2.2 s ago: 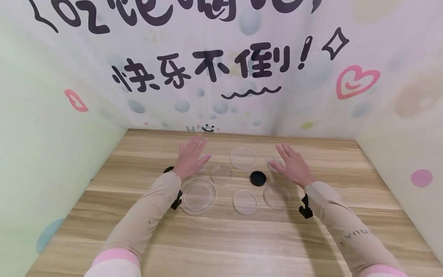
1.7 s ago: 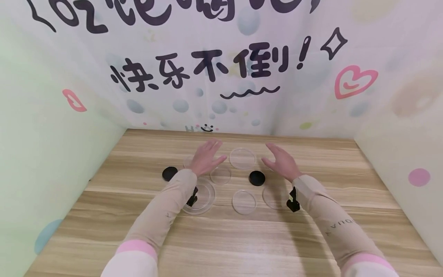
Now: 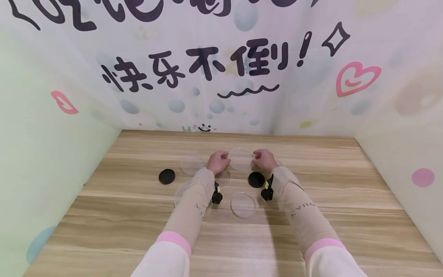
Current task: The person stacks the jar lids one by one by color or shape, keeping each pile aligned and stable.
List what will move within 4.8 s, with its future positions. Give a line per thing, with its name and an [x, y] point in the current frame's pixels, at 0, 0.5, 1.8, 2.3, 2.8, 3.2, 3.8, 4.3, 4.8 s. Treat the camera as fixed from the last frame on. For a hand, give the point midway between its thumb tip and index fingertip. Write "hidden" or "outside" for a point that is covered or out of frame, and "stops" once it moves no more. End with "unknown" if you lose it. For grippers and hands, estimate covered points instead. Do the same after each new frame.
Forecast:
large clear plastic lid: [241, 159] [241, 159] [233, 149] [225, 153] [215, 164] [208, 172] [198, 186] [193, 194] [193, 196]
left hand: [229, 156] [229, 156] [219, 145] [211, 149] [200, 159] [193, 167] [184, 178] [179, 186] [179, 190]
right hand: [252, 157] [252, 156] [246, 145] [239, 150] [229, 160] [221, 167] [209, 177] [206, 183] [205, 187]

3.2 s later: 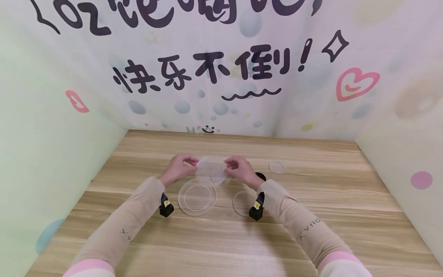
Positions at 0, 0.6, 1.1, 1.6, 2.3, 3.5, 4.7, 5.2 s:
large clear plastic lid: [211, 171] [201, 184] [197, 192] [197, 194] stops
left hand: [197, 165] [188, 176] [183, 184] [183, 187] [184, 189] [185, 186] [182, 151] [183, 153]
right hand: [224, 167] [213, 176] [209, 182] [208, 185] [208, 186] [208, 184] [202, 158] [202, 154]

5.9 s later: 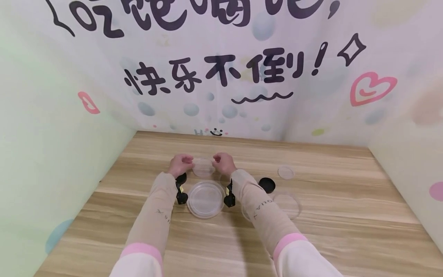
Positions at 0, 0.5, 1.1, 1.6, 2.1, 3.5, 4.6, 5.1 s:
medium clear plastic lid: [204, 167] [203, 167] [204, 168] [204, 163] [207, 160] [206, 175] [206, 193] [205, 196]
left hand: [194, 162] [193, 164] [195, 164] [193, 159] [195, 156] [195, 170] [196, 186] [196, 189]
right hand: [212, 160] [213, 162] [213, 163] [215, 159] [217, 155] [216, 167] [216, 185] [214, 187]

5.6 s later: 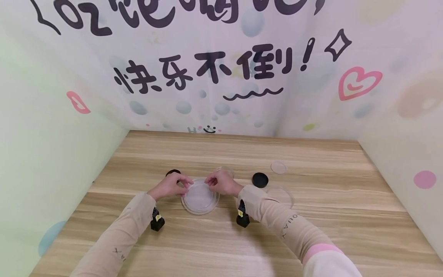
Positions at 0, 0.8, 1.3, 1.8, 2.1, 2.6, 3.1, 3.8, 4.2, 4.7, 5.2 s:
left hand: [190, 188] [190, 188] [190, 188] [191, 187] [192, 186] [196, 177] [206, 170] [238, 175] [258, 180] [270, 185] [270, 188]
right hand: [208, 186] [208, 186] [207, 186] [206, 186] [207, 184] [215, 175] [227, 171] [252, 171] [269, 168] [282, 174] [286, 185]

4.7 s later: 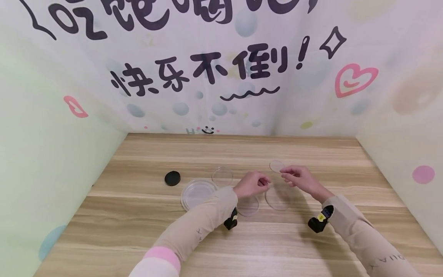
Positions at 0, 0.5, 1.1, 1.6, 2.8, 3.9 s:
transparent round lid: [278, 198] [278, 198] [279, 198] [280, 198] [279, 195] [248, 182]
left hand: [269, 184] [268, 187] [269, 189] [269, 190] [268, 186] [239, 174]
right hand: [280, 173] [285, 184] [286, 190] [286, 190] [287, 185] [258, 173]

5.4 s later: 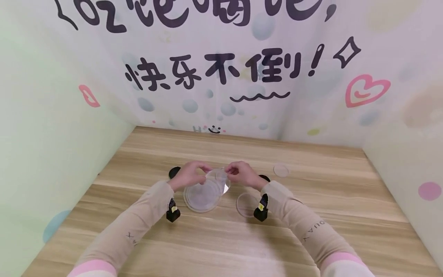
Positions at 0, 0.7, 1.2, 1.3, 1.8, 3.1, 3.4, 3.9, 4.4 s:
transparent round lid: [217, 183] [206, 187] [203, 189] [203, 190] stops
left hand: [208, 175] [198, 178] [196, 181] [195, 181] [193, 184] [194, 186] [193, 186] [194, 184] [199, 177]
right hand: [226, 174] [215, 176] [212, 179] [212, 180] [210, 183] [210, 185] [210, 184] [210, 184] [220, 172]

